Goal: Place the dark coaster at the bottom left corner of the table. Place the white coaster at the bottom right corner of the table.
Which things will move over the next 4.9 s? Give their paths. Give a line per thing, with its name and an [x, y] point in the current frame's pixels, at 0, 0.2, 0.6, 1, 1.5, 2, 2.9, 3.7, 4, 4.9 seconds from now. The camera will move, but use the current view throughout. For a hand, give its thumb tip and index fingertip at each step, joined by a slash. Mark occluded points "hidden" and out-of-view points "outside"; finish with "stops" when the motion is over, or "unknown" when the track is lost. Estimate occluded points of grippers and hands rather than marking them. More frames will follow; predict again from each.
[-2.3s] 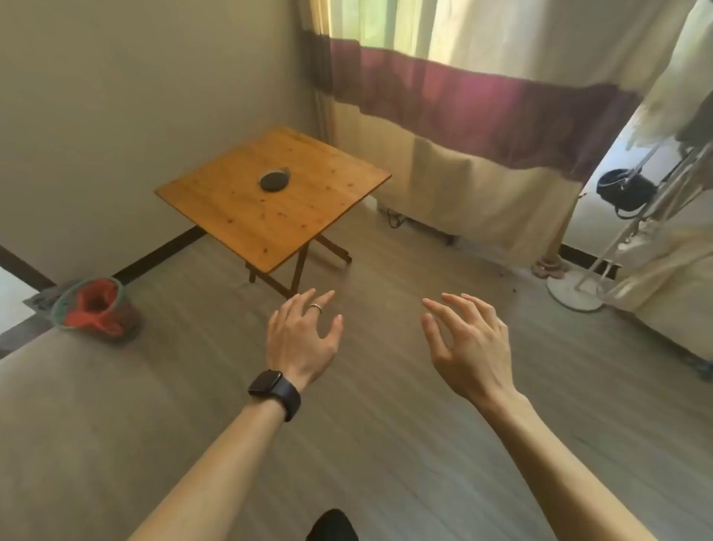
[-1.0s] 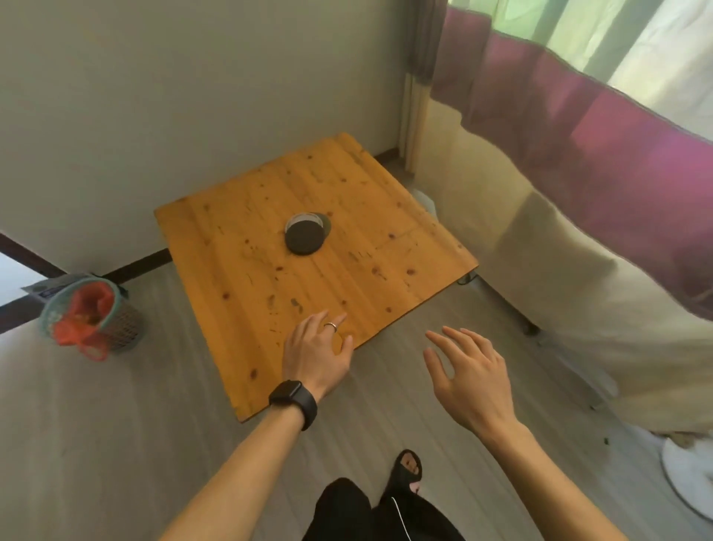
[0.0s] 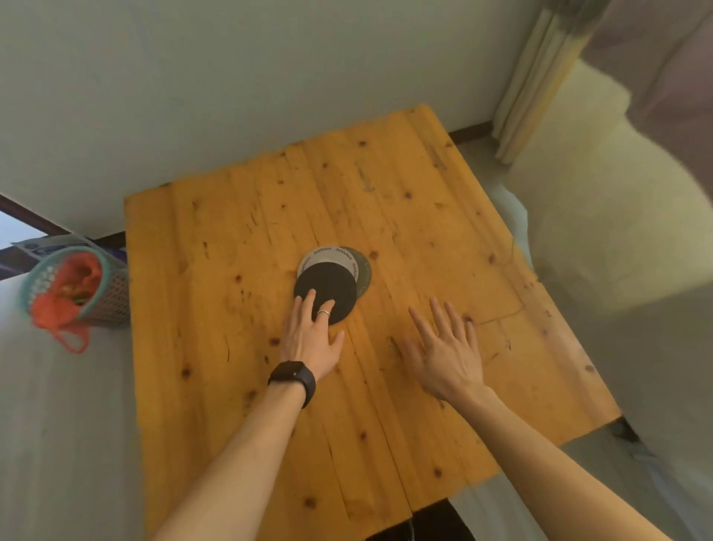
brown coaster with coffee cup print: [325, 292] [325, 292] [327, 289] [323, 272] [386, 423] [399, 467] [391, 456] stops
cream coaster with mug print: hidden hidden hidden [325, 294] [325, 294] [325, 294] [325, 294] [325, 294] [325, 294] [333, 265]
left hand: [341, 328]/[329, 300] [335, 325]/[325, 303] [335, 314]/[328, 299] [301, 274]/[306, 265] [351, 400]/[355, 391] [365, 472]/[361, 471] [356, 451]/[352, 463] [358, 447]/[352, 444] [341, 346]/[331, 328] [317, 282]/[321, 271]
right hand: [405, 334]/[413, 303] [402, 334]/[410, 301] [403, 334]/[411, 302] [401, 340]/[409, 303] [408, 397]/[405, 389] [426, 446]/[426, 438] [417, 430]/[423, 431] [414, 434]/[423, 430] [394, 341]/[402, 323] [390, 335]/[399, 300]

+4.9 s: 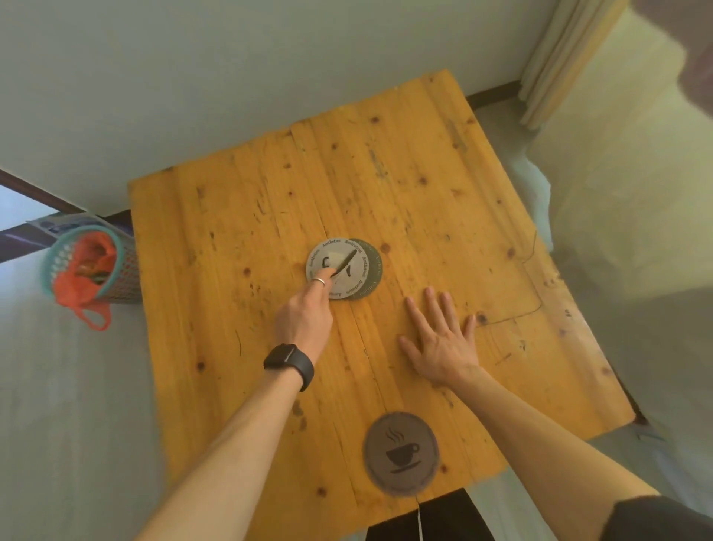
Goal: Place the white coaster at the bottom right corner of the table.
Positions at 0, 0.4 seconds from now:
cream coaster with mug print: [342, 264] [441, 375]
left hand: [325, 284]/[330, 272] [392, 346]/[399, 339]
right hand: [400, 334]/[410, 297] [500, 379]/[475, 383]

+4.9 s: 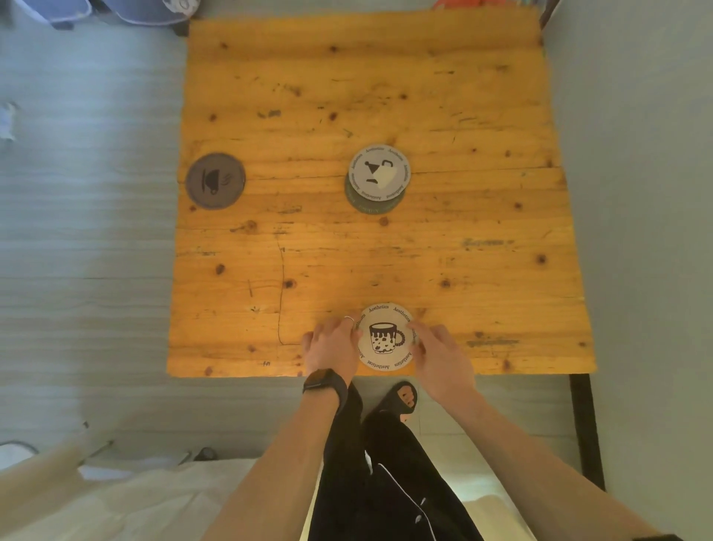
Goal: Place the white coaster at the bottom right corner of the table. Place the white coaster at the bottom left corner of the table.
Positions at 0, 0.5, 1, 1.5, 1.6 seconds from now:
light grey coaster with teapot print: [379, 173] [379, 173] [381, 173] [388, 171] [390, 164]
left hand: [357, 326]/[355, 319] [363, 243]/[357, 224] [376, 184]/[345, 174] [371, 181]/[373, 153] [373, 169]/[375, 141]
right hand: [413, 345]/[409, 324] [417, 250]/[428, 232] [410, 235]/[436, 207] stops

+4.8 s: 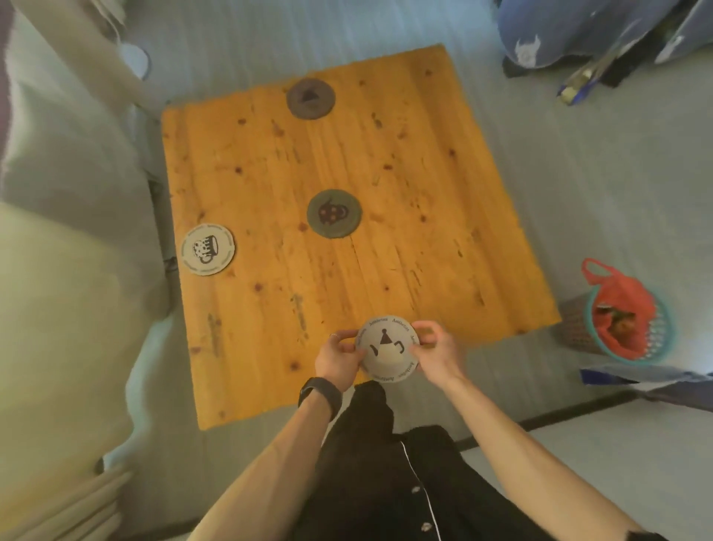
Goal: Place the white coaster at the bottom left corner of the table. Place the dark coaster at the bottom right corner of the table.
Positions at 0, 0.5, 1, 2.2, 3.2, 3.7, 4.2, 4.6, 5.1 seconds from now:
light grey coaster with teapot print: [388, 348] [380, 332] stops
dark green coaster with dotted teapot print: [334, 213] [334, 213] [334, 213] [334, 213] [346, 225] [396, 261] [525, 315] [673, 302] [688, 232]
left hand: [365, 348]/[359, 336] [354, 335]/[349, 330] [356, 337]/[353, 333] [351, 304]/[338, 287] [316, 210]/[324, 205] [361, 269]/[365, 259] [509, 294]/[503, 286] [664, 284]/[656, 275] [674, 230]/[663, 224]
right hand: [408, 343]/[409, 326] [399, 317]/[402, 315] [401, 322]/[405, 319] [394, 296]/[398, 284] [380, 255]/[386, 226] [429, 244]/[416, 256] [564, 319]/[564, 307] outside outside

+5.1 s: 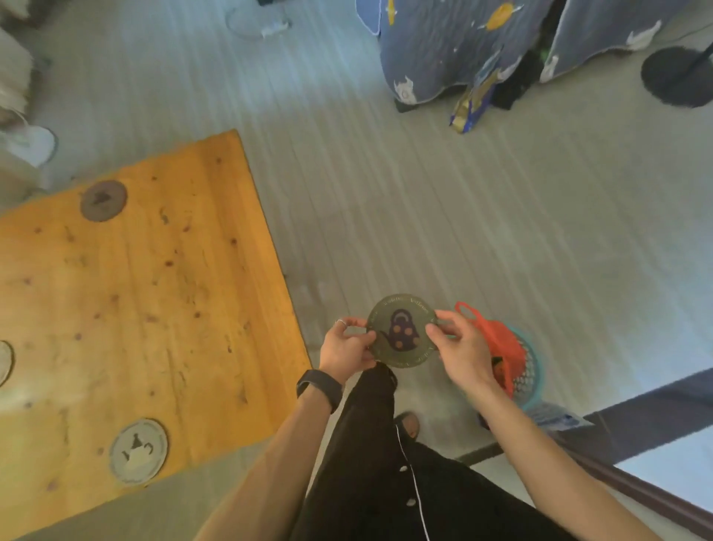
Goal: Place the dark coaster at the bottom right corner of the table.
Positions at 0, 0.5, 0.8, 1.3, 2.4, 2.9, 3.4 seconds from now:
dark green coaster with dotted teapot print: [402, 330] [315, 240] [259, 217] [224, 223] [235, 270] stops
left hand: [373, 335]/[366, 328] [298, 262]/[291, 261] [253, 243]/[248, 249] [238, 255]/[235, 258] [243, 296]/[243, 298] [245, 294]/[235, 302] [238, 290]/[232, 301]
right hand: [427, 325]/[430, 313] [337, 229]/[335, 220] [272, 201]/[268, 195] [222, 205]/[216, 205] [233, 253]/[230, 253] [234, 253]/[229, 256] [226, 255]/[222, 260]

